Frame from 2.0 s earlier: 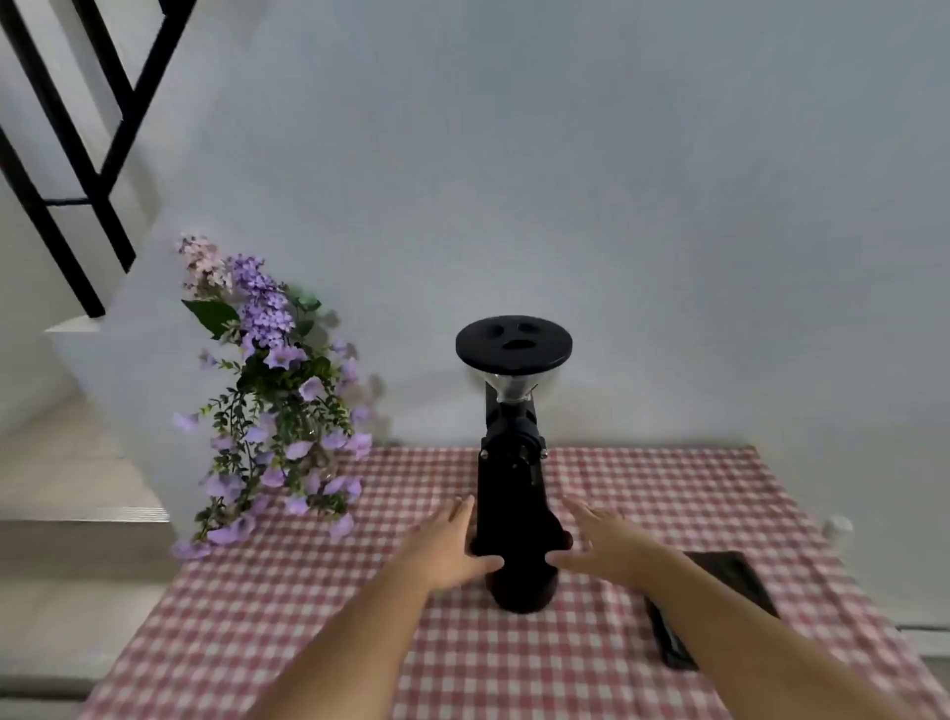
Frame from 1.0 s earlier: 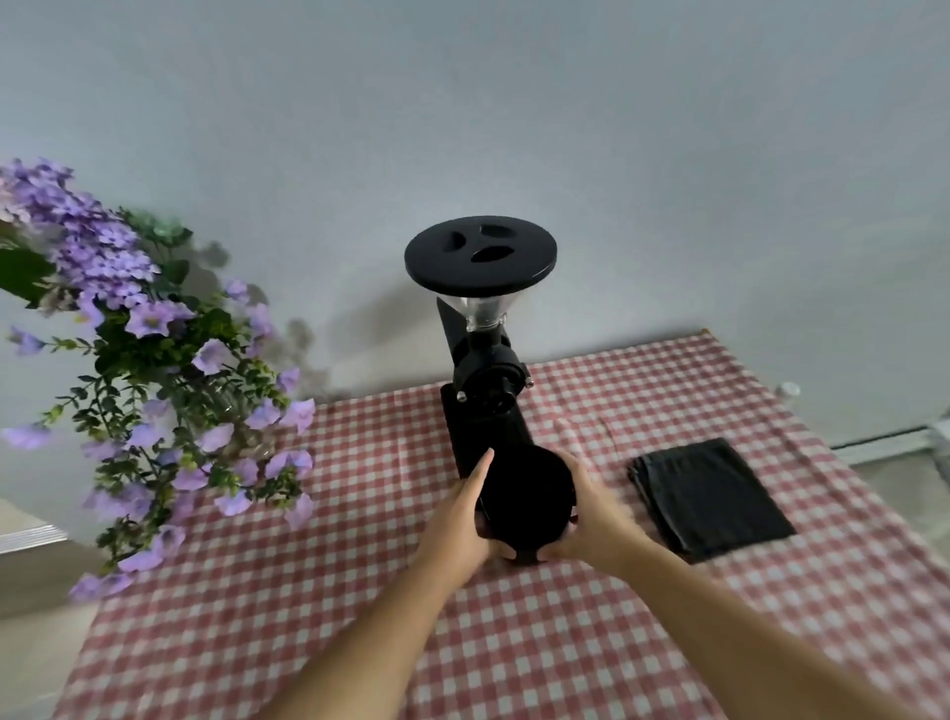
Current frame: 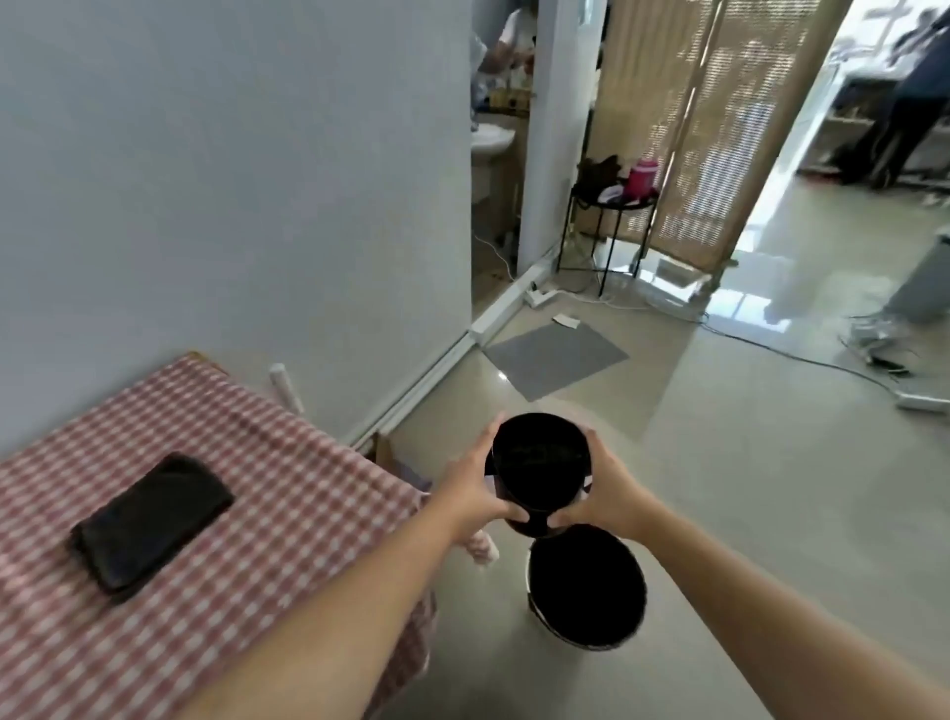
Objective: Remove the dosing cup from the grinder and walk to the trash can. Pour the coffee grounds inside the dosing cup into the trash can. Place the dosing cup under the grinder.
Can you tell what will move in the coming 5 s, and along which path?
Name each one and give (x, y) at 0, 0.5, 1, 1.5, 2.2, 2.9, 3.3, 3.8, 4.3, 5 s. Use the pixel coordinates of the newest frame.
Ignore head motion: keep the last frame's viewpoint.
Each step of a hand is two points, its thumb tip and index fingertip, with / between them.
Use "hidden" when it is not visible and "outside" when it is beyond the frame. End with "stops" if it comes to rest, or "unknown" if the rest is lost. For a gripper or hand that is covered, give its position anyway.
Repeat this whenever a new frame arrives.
black dosing cup: (540, 469) (606, 529) (600, 578) (605, 570) (603, 573) (609, 547) (583, 457) (242, 446) outside outside
left hand: (531, 520)/(503, 409) (603, 552)/(583, 513) (598, 547)/(570, 542) (601, 542)/(573, 548) (596, 545)/(575, 558) (607, 537)/(586, 508) (578, 482)/(549, 419) (234, 496)/(156, 422) outside outside
right hand: (547, 526)/(558, 425) (611, 561)/(627, 514) (602, 545)/(621, 555) (607, 542)/(611, 573) (605, 547)/(611, 577) (607, 563)/(639, 534) (593, 497)/(614, 424) (255, 499)/(257, 390) outside outside

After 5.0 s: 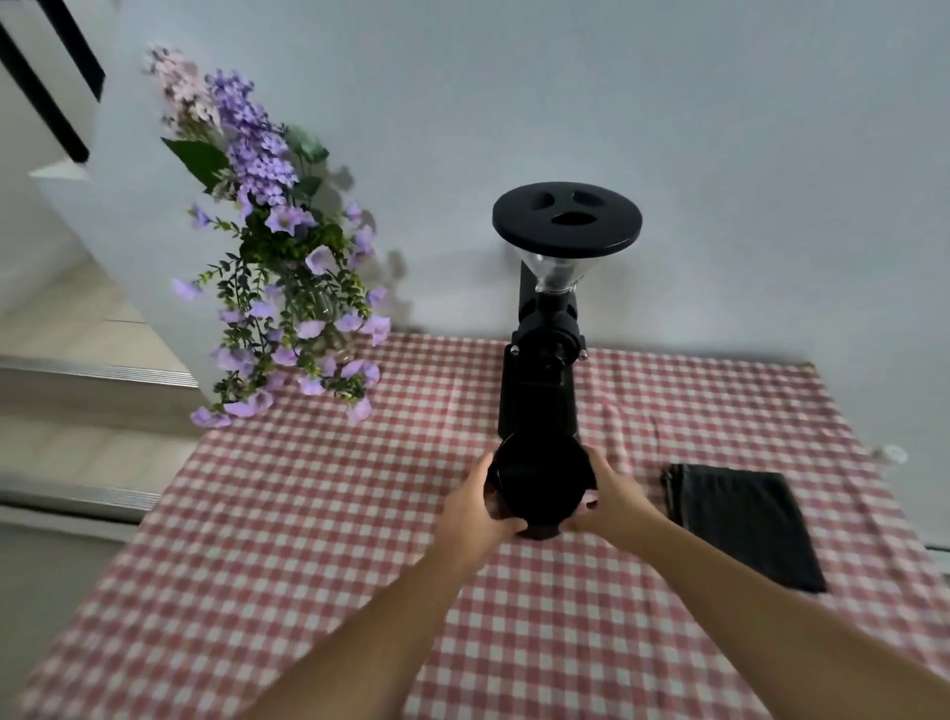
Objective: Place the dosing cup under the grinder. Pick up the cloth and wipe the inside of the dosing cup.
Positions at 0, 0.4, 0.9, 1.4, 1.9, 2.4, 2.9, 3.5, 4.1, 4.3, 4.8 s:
black dosing cup: (540, 481) (515, 477) (515, 477) (515, 477) (515, 477) (536, 484) (544, 513) (535, 506) (542, 505) (547, 511) (555, 504)
dark gray cloth: (742, 523) (742, 523) (742, 523) (750, 529) (747, 456) (607, 444) (560, 476) (564, 486) (572, 510) (575, 501) (575, 484)
left hand: (536, 510)/(503, 448) (636, 501)/(614, 420) (717, 540)/(686, 484) (708, 516)/(708, 487) (643, 434)/(628, 390) (503, 441)/(504, 441) (522, 488)/(521, 456) (558, 558)/(537, 434) (561, 563)/(556, 434) (558, 559)/(557, 438) (559, 550)/(548, 430)
right hand: (555, 524)/(570, 441) (629, 501)/(645, 427) (784, 550)/(795, 514) (775, 513)/(780, 529) (769, 402)/(754, 406) (619, 385)/(625, 402) (586, 478)/(550, 438) (554, 517)/(530, 493) (558, 514)/(529, 494) (569, 501)/(536, 489) (581, 468)/(546, 464)

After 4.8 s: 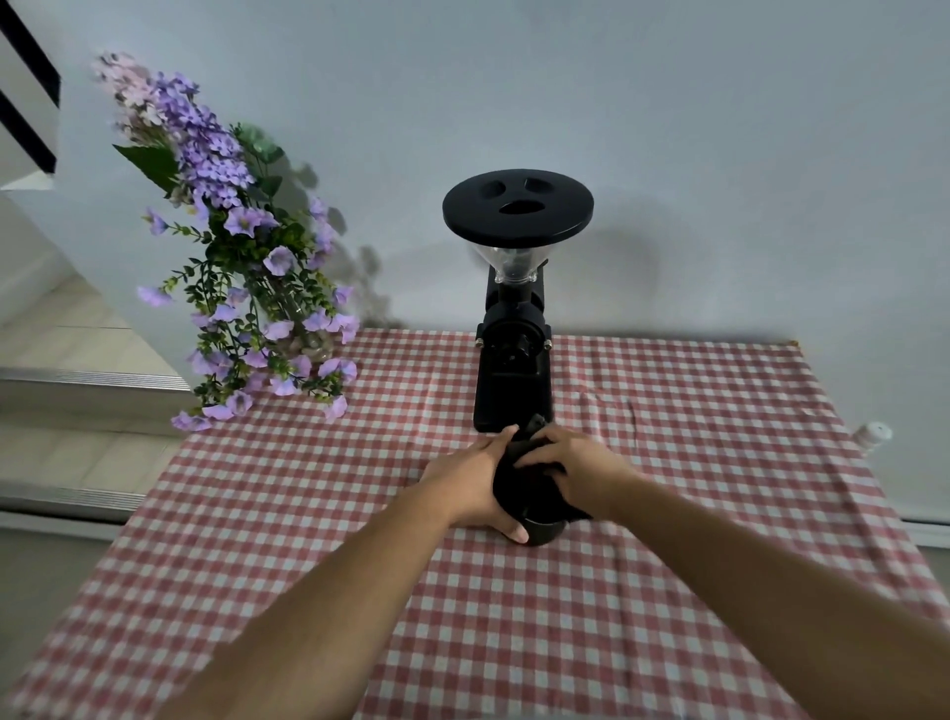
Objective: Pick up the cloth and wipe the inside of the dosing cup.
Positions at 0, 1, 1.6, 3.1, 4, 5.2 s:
dark gray cloth: (540, 475) (556, 493) (548, 491) (561, 558) (575, 509) (599, 497)
left hand: (525, 541)/(517, 421) (525, 541)/(522, 423) (541, 538)/(535, 419) (546, 547)/(540, 431) (546, 539)/(539, 433) (546, 535)/(538, 430)
right hand: (547, 458)/(513, 456) (544, 488)/(520, 455) (539, 494)/(509, 483) (552, 531)/(524, 519) (564, 493)/(558, 452) (577, 450)/(559, 433)

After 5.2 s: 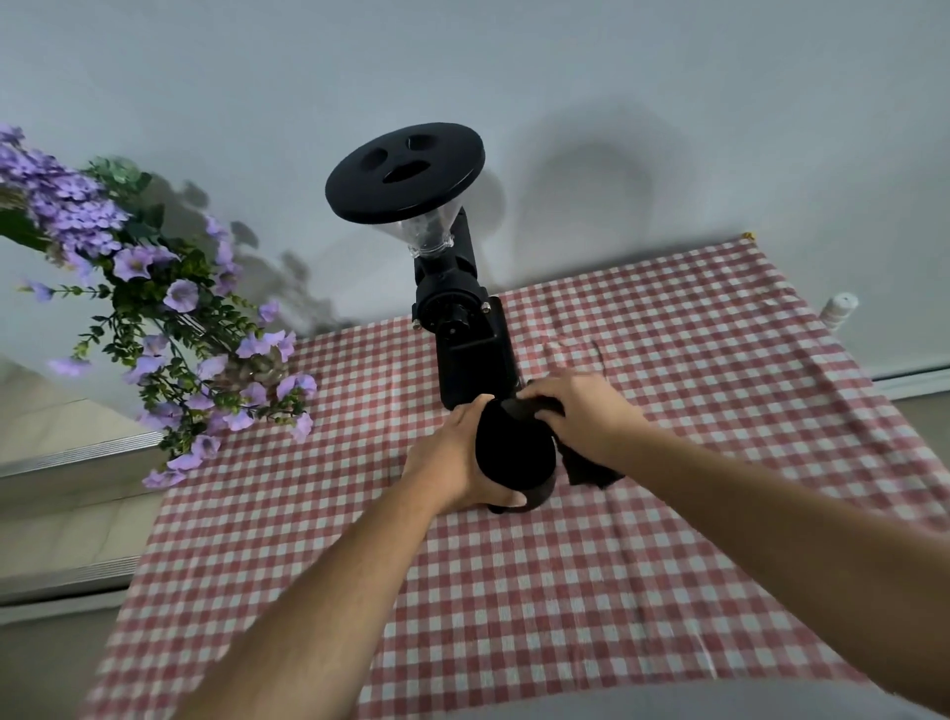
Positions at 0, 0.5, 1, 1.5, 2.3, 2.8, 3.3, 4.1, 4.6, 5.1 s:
dark gray cloth: (572, 448) (526, 434) (574, 517) (564, 525) (576, 459) (559, 473) (562, 502) (572, 441) (573, 455) (582, 469)
left hand: (528, 499)/(499, 396) (526, 502)/(499, 395) (536, 505)/(500, 396) (532, 504)/(501, 398) (524, 503)/(499, 395) (498, 504)/(506, 390) (525, 494)/(501, 386) (540, 501)/(525, 385) (560, 456)/(475, 394) (550, 496)/(499, 390)
right hand: (539, 408)/(518, 395) (554, 443)/(516, 447) (538, 468)/(512, 471) (537, 476)/(503, 459) (561, 421)/(528, 396) (564, 441)/(544, 409) (575, 476)/(546, 450) (570, 410)/(544, 375) (570, 437)/(556, 406) (580, 453)/(559, 416)

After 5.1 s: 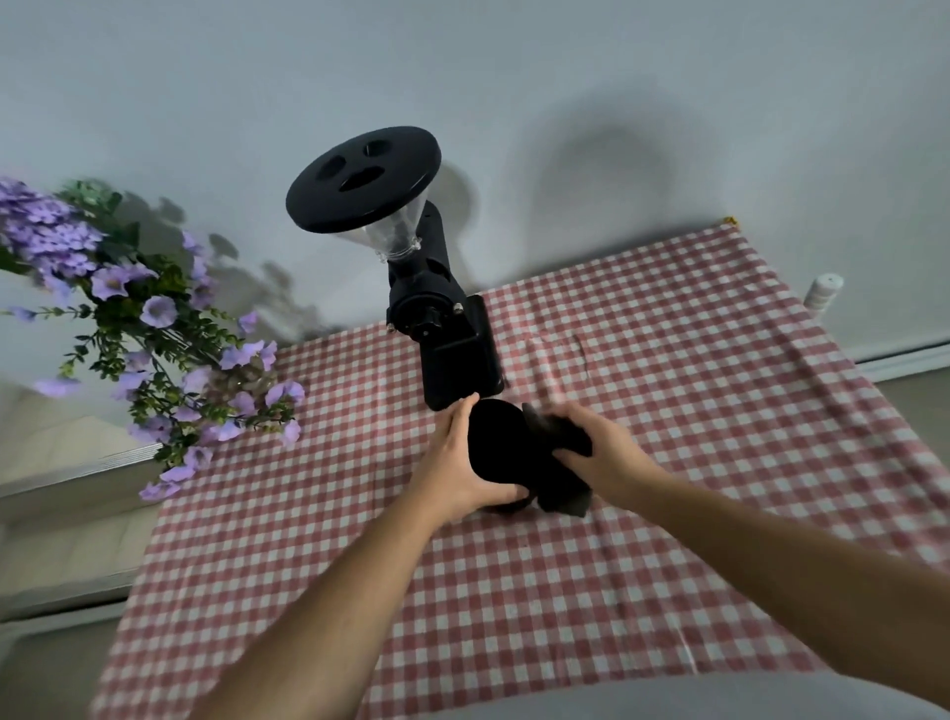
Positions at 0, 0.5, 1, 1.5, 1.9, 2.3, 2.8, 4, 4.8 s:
dark gray cloth: (560, 465) (507, 417) (567, 456) (554, 453) (534, 442) (500, 405) (491, 414) (518, 354) (569, 450)
left hand: (528, 493)/(476, 389) (525, 494)/(475, 394) (526, 489)/(479, 394) (529, 489)/(479, 393) (530, 488)/(480, 394) (530, 484)/(474, 392) (528, 484)/(471, 393) (529, 481)/(471, 395) (505, 495)/(480, 384)
right hand: (557, 449)/(535, 413) (541, 438)/(495, 443) (534, 447)/(509, 476) (519, 442)/(496, 475) (537, 436)/(507, 460) (529, 432)/(497, 431) (499, 396)/(470, 421) (512, 405)/(484, 413) (565, 426)/(547, 410)

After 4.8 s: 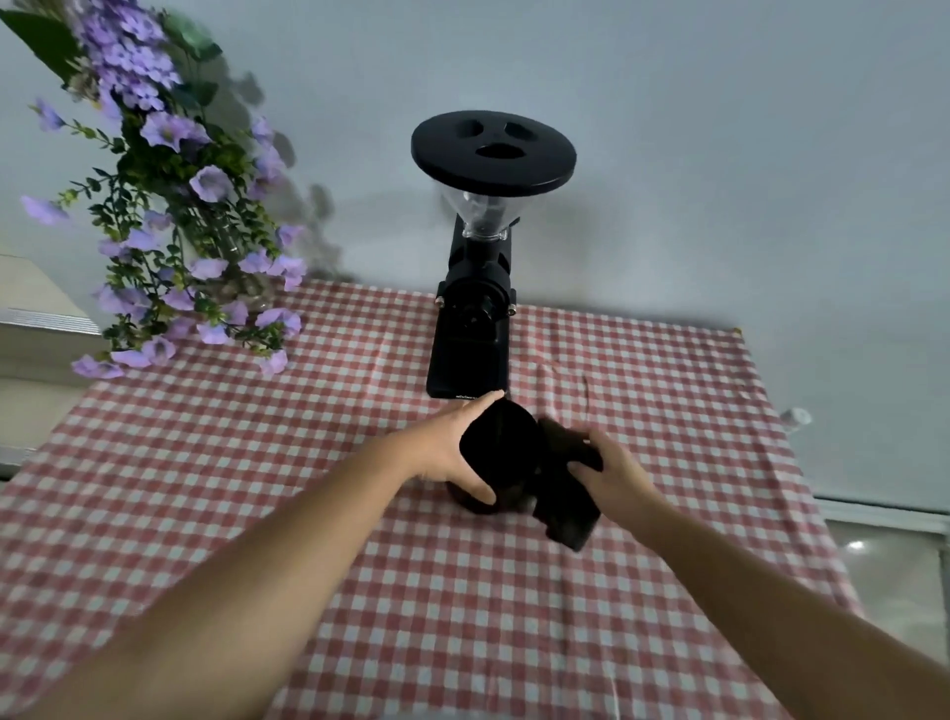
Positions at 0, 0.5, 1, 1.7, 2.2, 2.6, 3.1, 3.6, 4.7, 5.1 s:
black dosing cup: (497, 451) (505, 455) (505, 459) (488, 463) (484, 461) (479, 457) stops
dark gray cloth: (566, 481) (562, 465) (562, 474) (534, 485) (526, 471) (548, 445) (551, 456) (545, 476) (545, 453) (506, 534)
left hand: (497, 503)/(501, 389) (492, 500)/(520, 395) (519, 501)/(511, 409) (518, 492)/(471, 391) (521, 492)/(442, 397) (488, 502)/(465, 386) (473, 509)/(470, 391) (464, 512)/(479, 389) (485, 517)/(465, 387) (480, 516)/(469, 390)
right hand: (570, 458)/(557, 437) (578, 439)/(565, 409) (576, 437)/(569, 408) (547, 455)/(525, 441) (544, 451)/(529, 422) (574, 427)/(561, 392) (575, 432)/(543, 410) (560, 446)/(539, 434) (560, 428)/(535, 414) (521, 517)/(500, 481)

